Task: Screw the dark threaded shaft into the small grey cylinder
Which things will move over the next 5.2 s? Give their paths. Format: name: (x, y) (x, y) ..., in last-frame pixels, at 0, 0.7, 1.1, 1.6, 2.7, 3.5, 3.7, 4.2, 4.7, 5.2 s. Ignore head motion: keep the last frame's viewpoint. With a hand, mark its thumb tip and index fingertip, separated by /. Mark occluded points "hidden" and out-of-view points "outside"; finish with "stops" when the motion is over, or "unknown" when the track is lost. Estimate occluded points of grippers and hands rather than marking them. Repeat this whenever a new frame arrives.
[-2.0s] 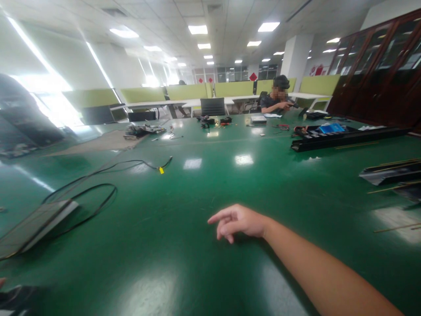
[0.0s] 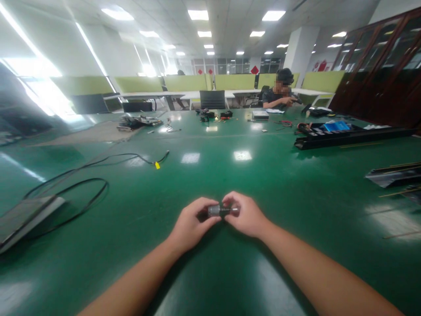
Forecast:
right hand: (228, 218)/(223, 206) (227, 216)/(224, 213) (227, 216)/(224, 214) (226, 216)/(224, 215) (227, 216)/(226, 215) stops

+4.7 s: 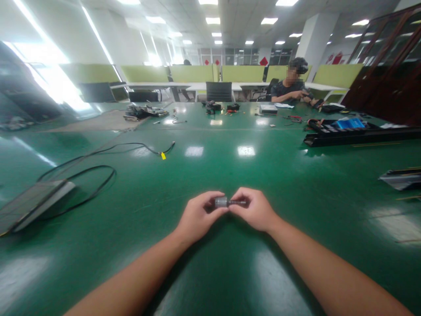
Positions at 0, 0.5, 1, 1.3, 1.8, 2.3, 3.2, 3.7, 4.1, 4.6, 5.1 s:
small grey cylinder with dark threaded shaft: (222, 202) (222, 201) (221, 201) (221, 200) (220, 199) (219, 197) (218, 196) stops
left hand: (226, 208)/(224, 197) (225, 207)/(223, 196) (224, 207)/(223, 195) (224, 207)/(222, 195) (222, 205)/(222, 194) (221, 203)/(221, 192) (220, 202)/(219, 191) stops
right hand: (231, 207)/(232, 206) (231, 207)/(234, 206) (231, 205)/(234, 205) (231, 205)/(234, 205) (232, 203)/(235, 203) (232, 202)/(234, 201) (234, 200)/(236, 200) stops

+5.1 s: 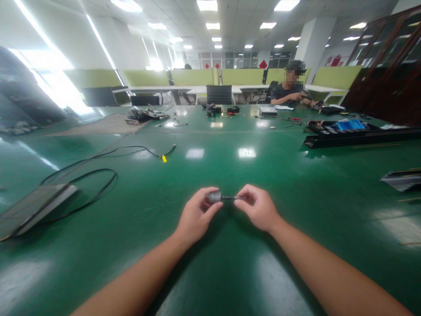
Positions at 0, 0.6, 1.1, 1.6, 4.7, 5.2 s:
small grey cylinder with dark threaded shaft: (218, 197) (217, 196) (218, 197) (204, 189) hidden hidden
left hand: (221, 203)/(219, 192) (220, 203)/(218, 192) (220, 203)/(218, 192) (208, 191)/(200, 186) unknown
right hand: (236, 202)/(238, 201) (237, 201)/(239, 201) (237, 201)/(239, 200) (258, 175)/(254, 185) (226, 245)/(215, 227) (225, 244)/(215, 229)

